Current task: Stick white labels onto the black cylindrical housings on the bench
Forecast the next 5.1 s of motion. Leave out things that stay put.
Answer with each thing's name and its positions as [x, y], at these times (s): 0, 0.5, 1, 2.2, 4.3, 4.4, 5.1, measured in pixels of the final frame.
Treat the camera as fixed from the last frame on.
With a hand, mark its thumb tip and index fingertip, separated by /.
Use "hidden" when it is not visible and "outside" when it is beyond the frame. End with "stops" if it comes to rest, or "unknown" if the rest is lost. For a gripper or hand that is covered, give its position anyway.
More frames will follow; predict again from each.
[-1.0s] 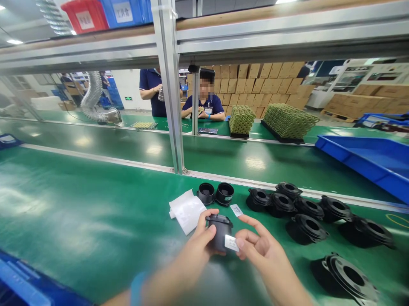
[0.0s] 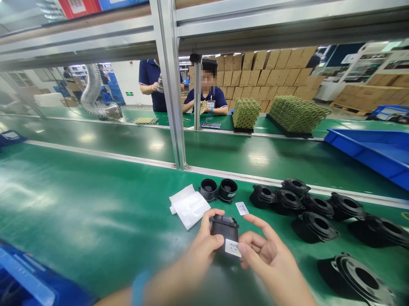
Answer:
black cylindrical housing: [224, 234] [225, 235] [224, 236] [223, 233] [219, 228] [220, 226] [217, 209]
small white label: [233, 248] [233, 249] [233, 249] [232, 249] [213, 240] hidden hidden
small white label: [242, 208] [242, 208] [242, 209] [244, 209] hidden hidden [292, 193]
left hand: [224, 237]/[222, 215] [224, 236]/[223, 215] [225, 237]/[223, 216] [228, 245]/[221, 216] [237, 253]/[227, 220] [227, 233]/[224, 214] [214, 225]/[226, 201]

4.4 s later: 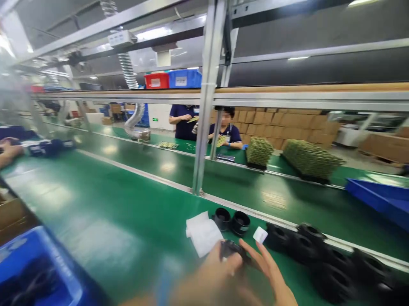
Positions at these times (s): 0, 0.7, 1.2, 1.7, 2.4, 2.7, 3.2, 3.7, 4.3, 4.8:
black cylindrical housing: [233, 257] [234, 244] [224, 236] [219, 233] stops
black cylindrical housing: outside outside outside [266, 272] [253, 283] [248, 272] [240, 261] [241, 262] stops
small white label: hidden [301, 234] outside [266, 230] [259, 234] [271, 236] [250, 270] [247, 272] stops
left hand: [242, 260]/[237, 246] [227, 256]/[239, 233] [221, 249]/[233, 231] [244, 255]/[266, 284] [250, 271]/[255, 274] [245, 261]/[246, 254] [237, 250]/[237, 241] [238, 254]/[234, 241] [235, 257]/[234, 242] [236, 258]/[234, 241]

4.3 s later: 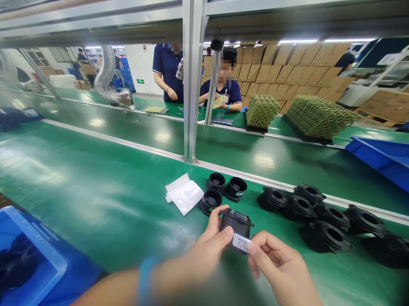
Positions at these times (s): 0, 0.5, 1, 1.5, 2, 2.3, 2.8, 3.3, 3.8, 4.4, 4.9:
black cylindrical housing: [235, 229] [235, 230] [234, 230] [227, 217] [234, 225] [235, 226] [227, 220] [232, 226] stops
small white label: [242, 243] [242, 243] [243, 246] [226, 226] [236, 240] [238, 243] [242, 246] [246, 243] [240, 242] stops
left hand: [230, 227]/[228, 209] [230, 227]/[229, 208] [236, 233]/[228, 207] [223, 216]/[223, 198] [225, 220]/[225, 200] [230, 224]/[227, 202] [223, 224]/[212, 197] [229, 218]/[225, 204] [231, 220]/[227, 207] stops
right hand: [246, 237]/[255, 262] [245, 238]/[253, 261] [244, 240]/[251, 260] [258, 234]/[253, 252] [245, 238]/[243, 248] [241, 239]/[246, 251] [253, 251]/[257, 269] [252, 239]/[252, 254] [247, 239]/[247, 252] stops

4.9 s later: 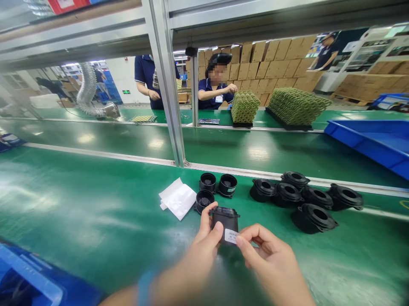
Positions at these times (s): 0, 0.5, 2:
right hand: [237, 232]/[241, 248] [237, 233]/[241, 247] [240, 232]/[241, 237]

